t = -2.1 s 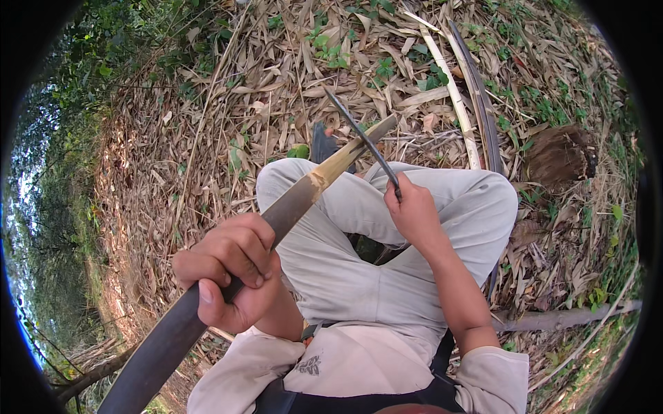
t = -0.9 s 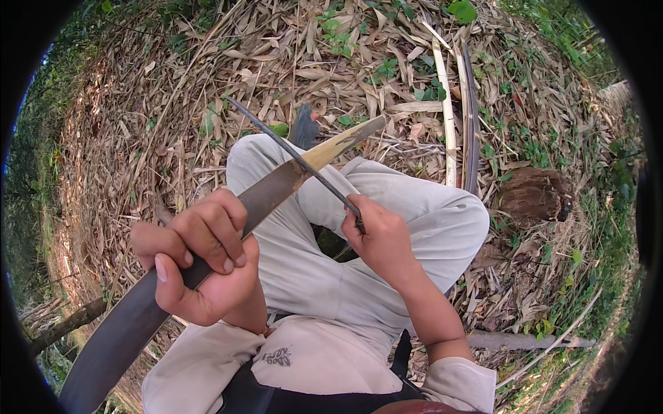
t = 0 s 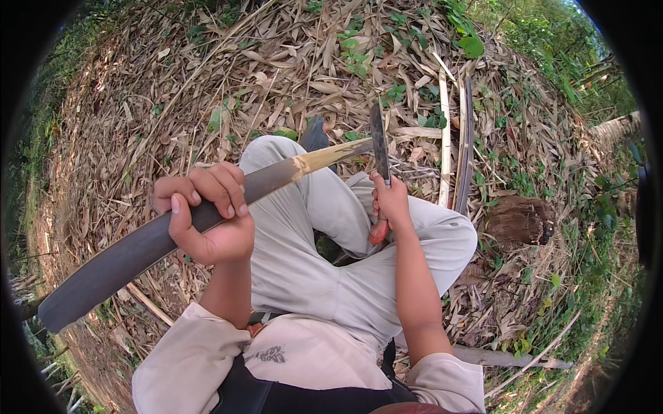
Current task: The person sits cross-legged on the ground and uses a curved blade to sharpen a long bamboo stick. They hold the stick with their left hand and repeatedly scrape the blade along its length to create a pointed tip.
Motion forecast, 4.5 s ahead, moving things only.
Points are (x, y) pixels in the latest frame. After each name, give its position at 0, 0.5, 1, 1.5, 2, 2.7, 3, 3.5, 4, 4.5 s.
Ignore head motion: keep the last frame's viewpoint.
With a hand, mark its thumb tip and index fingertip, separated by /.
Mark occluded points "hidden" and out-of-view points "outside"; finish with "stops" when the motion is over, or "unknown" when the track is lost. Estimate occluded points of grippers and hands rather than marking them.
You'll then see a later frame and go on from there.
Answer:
long bamboo strip with dark skin: (259, 184) (276, 212) (361, 201) (340, 205) (366, 199) (349, 173) (351, 175) (349, 180) (357, 189) (362, 188)
machete with orange handle: (382, 166) (383, 163) (435, 164) (411, 166) (434, 168) (335, 176) (332, 184) (328, 186) (329, 206) (330, 203)
left hand: (174, 198)/(194, 198) (136, 304)/(154, 263) (349, 256)/(357, 246) unknown
right hand: (375, 174)/(372, 182) (366, 159)/(371, 160) (405, 159)/(416, 161) (385, 164)/(396, 165) (405, 169)/(414, 168) (365, 205)/(372, 183) (355, 216)/(360, 203) (346, 221)/(356, 205) (346, 232)/(366, 217) (344, 228)/(374, 213)

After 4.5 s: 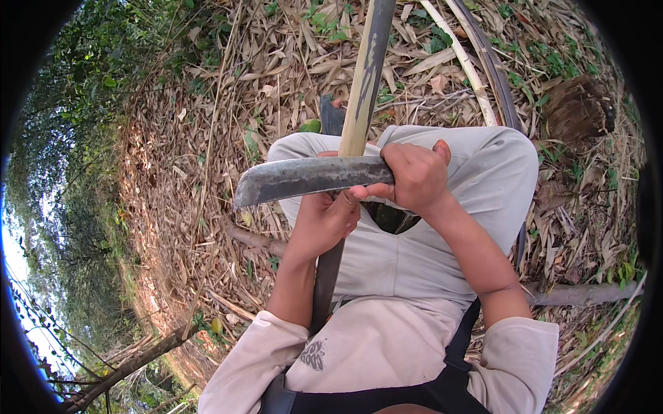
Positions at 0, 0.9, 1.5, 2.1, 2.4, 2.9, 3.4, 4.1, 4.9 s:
long bamboo strip with dark skin: (352, 145) (368, 142) (353, 166) (357, 148) (342, 188) (336, 201) (335, 163) (352, 173) (342, 159)
machete with orange handle: (337, 173) (342, 171) (376, 71) (342, 168) (374, 70) (384, 50) (345, 121) (379, 41) (340, 147)
left hand: (361, 181)/(352, 166) (360, 179)/(372, 196) (341, 197)/(356, 216) (364, 201)/(357, 200) (351, 227)/(344, 229) (340, 254)/(334, 256) (341, 190)/(346, 201) (350, 210)/(356, 217) (342, 178)/(349, 200)
right hand: (359, 191)/(393, 163) (365, 188)/(397, 160) (395, 107)/(411, 111) (363, 169)/(392, 147) (388, 94)/(417, 99) (405, 67)/(424, 79) (368, 138)/(398, 133) (379, 87)/(401, 96) (355, 155)/(387, 139)

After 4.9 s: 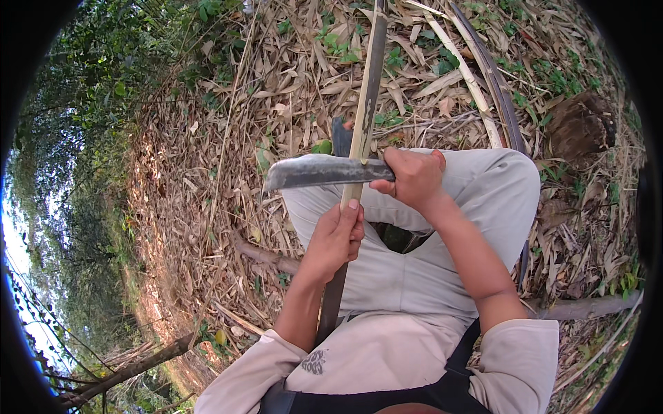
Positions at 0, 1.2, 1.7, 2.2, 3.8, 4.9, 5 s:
long bamboo strip with dark skin: (354, 183) (353, 179) (351, 179) (344, 191) (345, 215) (362, 200) (359, 198)
machete with orange handle: (352, 171) (334, 199) (337, 202) (350, 163) (365, 134) (417, 51) (416, 48)
left hand: (353, 202)/(360, 222) (357, 212)/(360, 223) (354, 209)/(359, 217) (350, 215)/(357, 228) (349, 258)/(348, 272) (349, 238)/(360, 253) (348, 235)/(359, 248)
right hand: (367, 179)/(397, 164) (347, 216)/(377, 195) (349, 214)/(378, 187) (367, 171)/(395, 163) (384, 132)/(405, 136) (419, 88)/(431, 100) (420, 88)/(429, 102)

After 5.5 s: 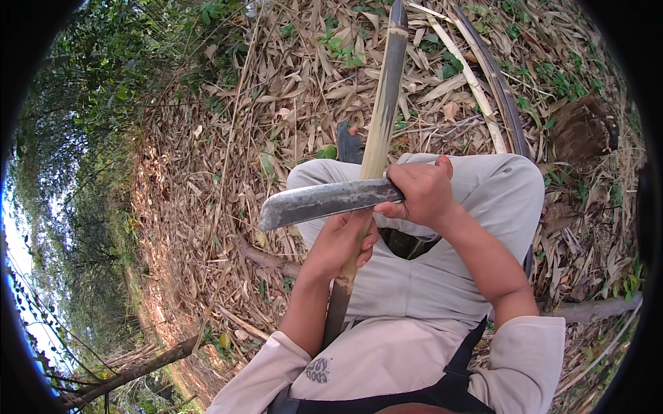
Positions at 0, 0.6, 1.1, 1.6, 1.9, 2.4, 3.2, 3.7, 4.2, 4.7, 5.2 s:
long bamboo strip with dark skin: (365, 197) (368, 207) (361, 200) (368, 224) (353, 219) (361, 211) (361, 211) (348, 220) (358, 219) (339, 221) (357, 215)
machete with orange handle: (354, 195) (416, 62) (349, 192) (420, 70) (382, 133) (351, 198) (347, 196) (379, 126) (353, 181) (427, 76) (358, 171)
left hand: (367, 206)/(375, 219) (366, 231)/(370, 250) (369, 214)/(373, 224) (364, 245)/(368, 260) (359, 231)/(371, 228) (365, 215)/(371, 231) (369, 221)/(370, 230) (347, 236)/(365, 247) (357, 236)/(366, 257) (336, 250)/(357, 252) (353, 218)/(366, 222)
right hand: (371, 209)/(402, 183) (425, 92)/(433, 109) (364, 209)/(394, 186) (416, 107)/(430, 119) (402, 150)/(422, 148) (367, 205)/(396, 183) (361, 208)/(392, 186) (391, 145)/(412, 149) (368, 192)/(399, 175) (435, 99)/(437, 120) (375, 191)/(403, 178)

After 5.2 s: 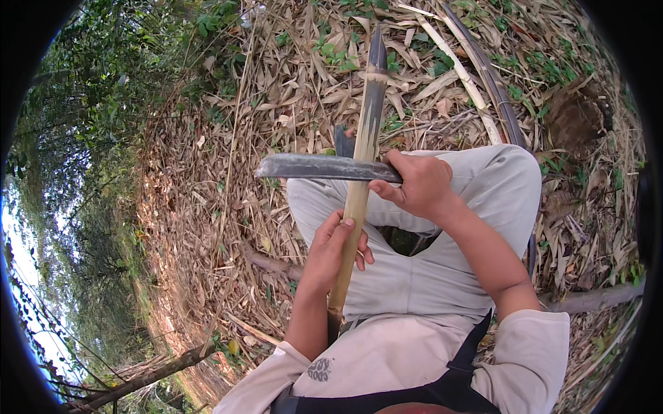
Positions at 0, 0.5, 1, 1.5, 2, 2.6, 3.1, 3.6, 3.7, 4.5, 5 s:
long bamboo strip with dark skin: (354, 212) (350, 206) (352, 220) (351, 215) (355, 221) (368, 232) (357, 223) (357, 232) (347, 230) (367, 224) (351, 215)
machete with orange handle: (352, 169) (349, 182) (349, 188) (364, 159) (347, 178) (408, 65) (340, 193) (408, 58) (396, 93) (415, 61) (341, 193)
left hand: (350, 214)/(364, 219) (352, 213)/(363, 227) (349, 216)/(358, 216) (362, 226)/(366, 235) (361, 213)/(370, 217) (369, 250)/(376, 258) (364, 215)/(373, 214) (363, 251)/(370, 252) (355, 231)/(363, 233) (368, 238)/(366, 251) (363, 207)/(366, 224)
right hand: (369, 187)/(398, 174) (368, 180)/(400, 166) (366, 196)/(398, 177) (385, 159)/(412, 151) (365, 190)/(397, 177) (411, 88)/(421, 107) (355, 207)/(388, 188) (415, 85)/(425, 109) (406, 116)/(419, 131) (420, 92)/(423, 116) (356, 205)/(389, 184)

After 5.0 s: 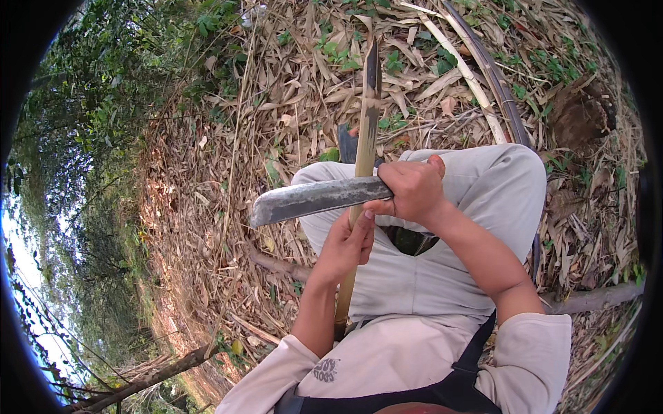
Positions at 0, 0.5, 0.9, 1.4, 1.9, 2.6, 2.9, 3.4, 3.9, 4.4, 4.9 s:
long bamboo strip with dark skin: (357, 215) (351, 220) (357, 220) (343, 235) (349, 219) (346, 219) (354, 220) (334, 230) (352, 225) (332, 236) (351, 230)
machete with orange handle: (347, 193) (417, 84) (343, 186) (397, 82) (344, 196) (384, 114) (347, 197) (428, 48) (344, 195) (389, 89) (355, 170)
left hand: (369, 207)/(372, 224) (359, 213)/(368, 233) (366, 209)/(373, 225) (350, 243)/(356, 256) (351, 219)/(365, 232) (347, 224)/(357, 241) (360, 224)/(368, 239) (341, 246)/(351, 261) (362, 226)/(365, 241) (341, 240)/(345, 256) (362, 239)/(362, 259)
right hand: (362, 205)/(395, 183) (421, 113)/(426, 135) (361, 198)/(394, 180) (397, 119)/(419, 132) (359, 203)/(393, 183) (400, 145)/(416, 150) (361, 209)/(394, 184) (431, 79)/(435, 104) (356, 206)/(392, 186) (405, 114)/(423, 130) (376, 172)/(406, 162)

